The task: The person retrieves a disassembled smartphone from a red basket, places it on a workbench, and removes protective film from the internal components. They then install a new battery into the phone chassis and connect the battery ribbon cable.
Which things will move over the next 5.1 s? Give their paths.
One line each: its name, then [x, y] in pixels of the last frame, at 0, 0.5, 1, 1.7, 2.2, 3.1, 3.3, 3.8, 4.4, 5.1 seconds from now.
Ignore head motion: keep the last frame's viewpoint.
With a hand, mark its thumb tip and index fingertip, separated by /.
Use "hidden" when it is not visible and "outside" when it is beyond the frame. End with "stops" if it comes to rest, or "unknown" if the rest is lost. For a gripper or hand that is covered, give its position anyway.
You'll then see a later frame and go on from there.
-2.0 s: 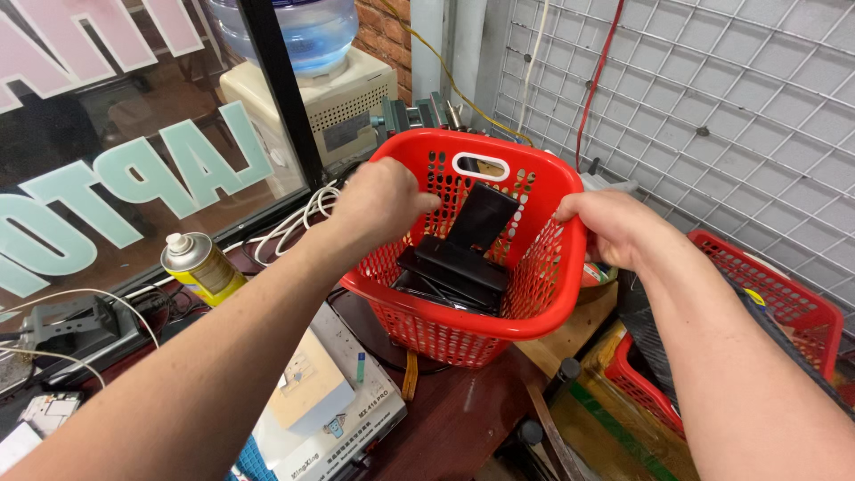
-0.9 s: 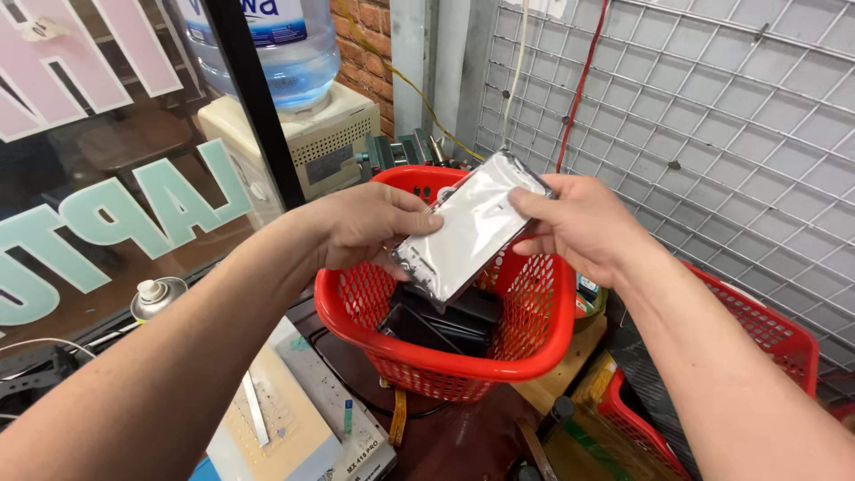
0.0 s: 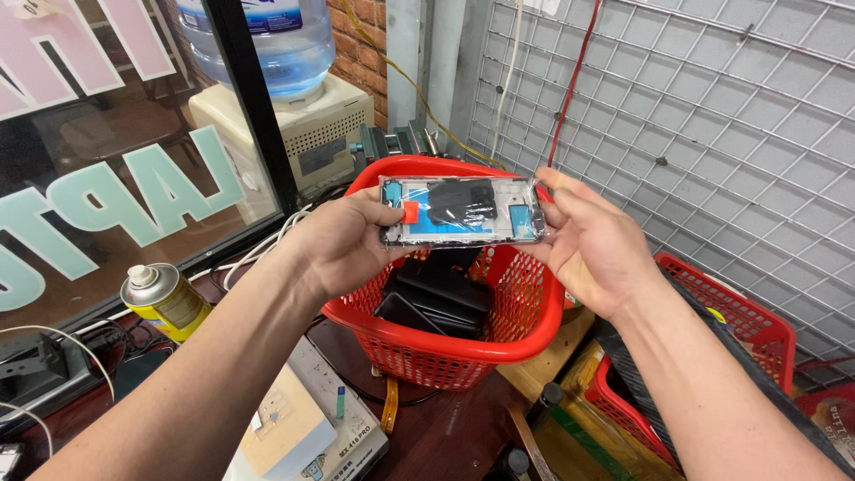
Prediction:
tall red plastic basket with white handles: [448, 283] [448, 283] [448, 283] [448, 283] [448, 283] [448, 283] [448, 283] [447, 282] [660, 187] outside
phone midframe with blue film: [462, 211] [468, 210] [465, 209] [453, 212] [253, 275] [226, 410] [239, 371] stops
clear plastic bag with red sticker: [460, 211] [466, 210] [462, 209] [450, 212] [253, 275] [226, 410] [239, 371] stops
small black motherboard cover: [461, 203] [471, 199] [469, 199] [454, 204] [251, 265] [233, 402] [234, 400] [238, 395] [243, 388] [243, 388]
left hand: [397, 201]/[410, 187] [389, 189]/[409, 186] [381, 189]/[400, 191] [395, 207]/[404, 206] [219, 276]/[242, 267] [221, 355]/[195, 341] [295, 269]/[308, 287] [374, 262]/[381, 268] [443, 216]/[443, 239] [591, 223]/[577, 254]
right hand: [553, 199]/[535, 171] [546, 195]/[530, 185] [545, 192]/[527, 186] [530, 172]/[515, 170] [283, 222]/[273, 202] [273, 277]/[278, 265] [387, 218]/[392, 198] [537, 289]/[522, 272] [695, 200]/[678, 181] outside

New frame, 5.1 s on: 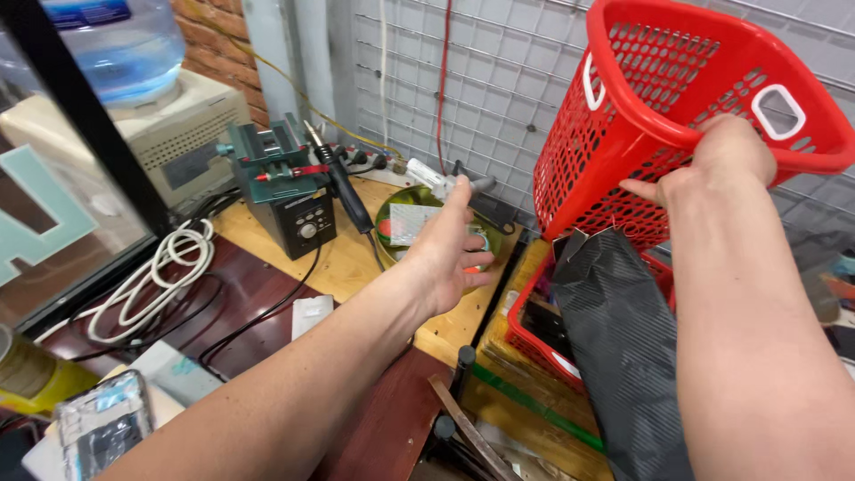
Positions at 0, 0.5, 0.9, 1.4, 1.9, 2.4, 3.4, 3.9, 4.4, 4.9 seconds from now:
tall red plastic basket with white handles: [681, 120] [748, 166] [685, 175] hidden hidden hidden hidden hidden hidden hidden
phone midframe with blue film: [107, 428] [107, 428] [107, 428] [107, 428] [120, 469] outside [194, 389] [189, 390] [192, 416] [192, 416]
clear plastic bag with red sticker: [107, 428] [107, 428] [107, 428] [107, 428] [123, 466] outside outside outside [94, 313] [279, 281]
small black motherboard cover: [110, 444] [110, 444] [110, 444] [116, 453] [121, 462] outside [187, 402] [192, 398] [191, 426] [191, 426]
left hand: [461, 181]/[465, 214] [513, 176]/[514, 213] [428, 191]/[430, 216] [156, 369]/[142, 359] outside outside outside outside [28, 406]/[38, 407] [104, 436]/[100, 446]
right hand: [701, 132]/[700, 111] [722, 172]/[677, 191] [499, 175]/[467, 192] [210, 311]/[225, 325] [143, 381]/[134, 350] [74, 373]/[76, 377] [223, 313]/[224, 323] [193, 314]/[196, 322] [129, 285]/[134, 316] [275, 288]/[283, 289]

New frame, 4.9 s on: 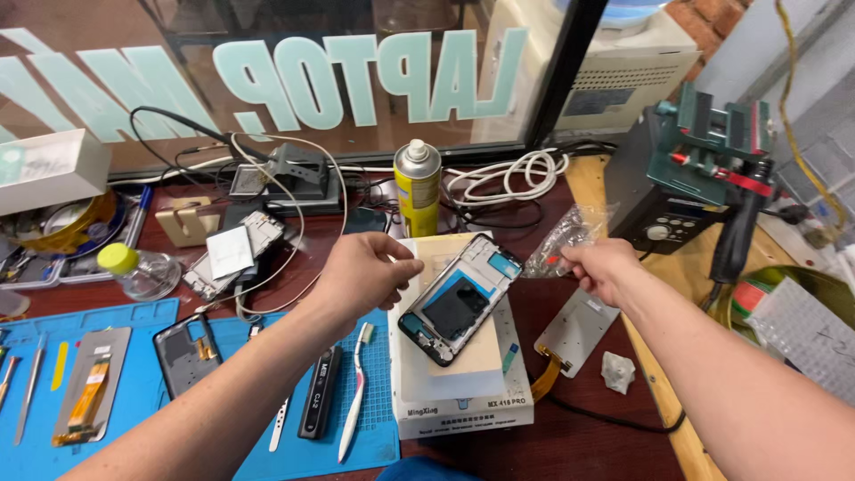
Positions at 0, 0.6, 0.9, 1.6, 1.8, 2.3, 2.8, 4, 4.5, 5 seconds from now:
phone midframe with blue film: [460, 299] [455, 298] [449, 296] [219, 249] [195, 268] [247, 252] [227, 287] [351, 250] [440, 227] [404, 231]
small black motherboard cover: [457, 307] [452, 304] [443, 302] [327, 237] [306, 272] [298, 269] [289, 266] stops
left hand: [420, 268]/[409, 269] [415, 319]/[406, 322] [405, 302]/[405, 311] [178, 293]/[189, 290] [151, 311]/[163, 309] [209, 294]/[221, 295] [198, 322]/[206, 325] [317, 281]/[339, 271] [397, 300]/[409, 264] [404, 293]/[344, 228]
right hand: [563, 250]/[567, 257] [497, 254]/[495, 244] [453, 325]/[443, 275] [336, 242]/[343, 224] [310, 272]/[318, 262] [246, 263]/[249, 240] [283, 270]/[295, 272] [370, 211]/[361, 214] [453, 215]/[433, 200] [466, 198]/[419, 207]

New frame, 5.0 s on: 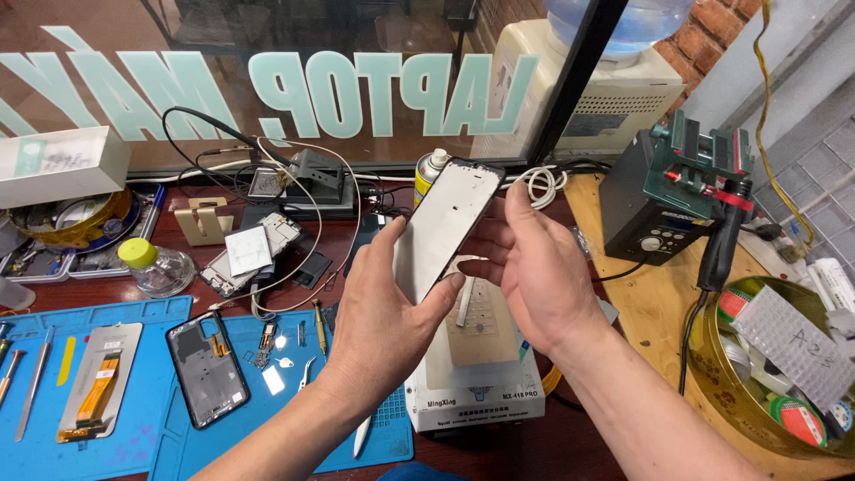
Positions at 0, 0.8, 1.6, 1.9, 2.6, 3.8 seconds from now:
left hand: [457, 282]/[398, 225] [425, 236]/[438, 224] [431, 241]/[448, 244] [434, 244]/[452, 246] [428, 248]/[438, 255] [424, 223]/[444, 205]
right hand: [517, 199]/[470, 207] [451, 200]/[451, 201] [478, 184]/[463, 199] [477, 184]/[464, 200] [483, 183]/[465, 214] [469, 218]/[453, 203]

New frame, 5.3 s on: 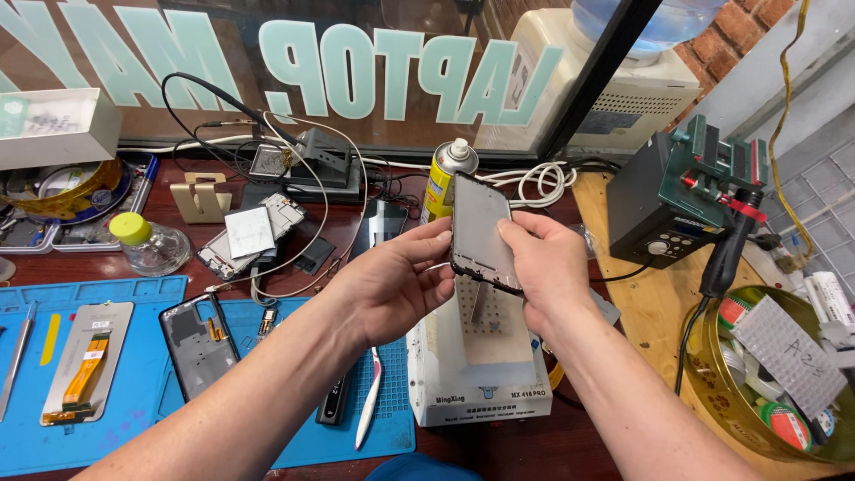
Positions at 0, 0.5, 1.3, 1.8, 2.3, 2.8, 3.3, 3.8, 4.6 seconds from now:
phone midframe with blue film: [485, 234] [489, 220] [486, 222] [483, 224] [354, 210] [395, 262] [408, 261] [482, 268] [487, 298]
thin flat metal strip: [478, 303] [478, 303] [478, 303] [478, 303] [478, 303] [492, 278] [510, 225] [583, 228] [531, 218]
left hand: [444, 232]/[459, 221] [453, 244]/[462, 237] [450, 245]/[456, 236] [446, 249]/[453, 242] [329, 212]/[337, 201] [364, 260]/[376, 254] [419, 255]/[444, 257] [447, 246]/[471, 262] [486, 236]/[492, 248]
right hand: [504, 221]/[498, 215] [516, 210]/[511, 201] [516, 219]/[518, 215] [512, 221]/[514, 216] [481, 269]/[500, 260] [490, 286]/[495, 281] [502, 246]/[501, 244] [521, 235]/[514, 243] [509, 219]/[500, 225]

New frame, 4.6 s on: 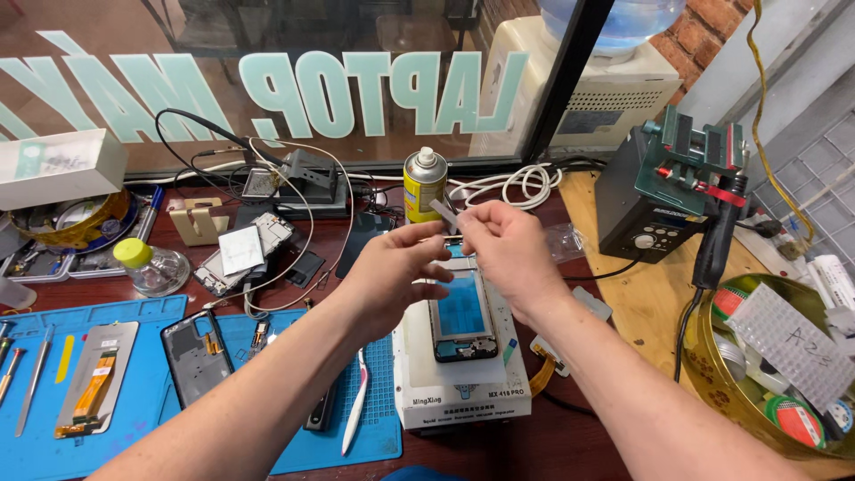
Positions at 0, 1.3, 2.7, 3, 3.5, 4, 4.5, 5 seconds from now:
thin flat metal strip: [446, 212] [205, 471] [263, 409] [263, 409] [263, 409] [263, 409] hidden hidden
curved metal tweezers: [282, 398] [282, 398] [497, 275] [494, 276] [490, 285] [495, 279] [490, 286] [482, 289]
left hand: [440, 237]/[449, 247] [284, 407]/[264, 402] [492, 351]/[436, 258] [486, 352]/[437, 263] [485, 353]/[433, 259] [492, 329]/[456, 285] [493, 336]/[464, 274] [479, 310]/[470, 268]
right hand: [461, 218]/[455, 225] [296, 313]/[305, 304] [511, 281]/[503, 270] [508, 281]/[503, 273] [502, 292]/[494, 284] [504, 281]/[499, 274] [502, 291]/[496, 280] [499, 298]/[486, 290]

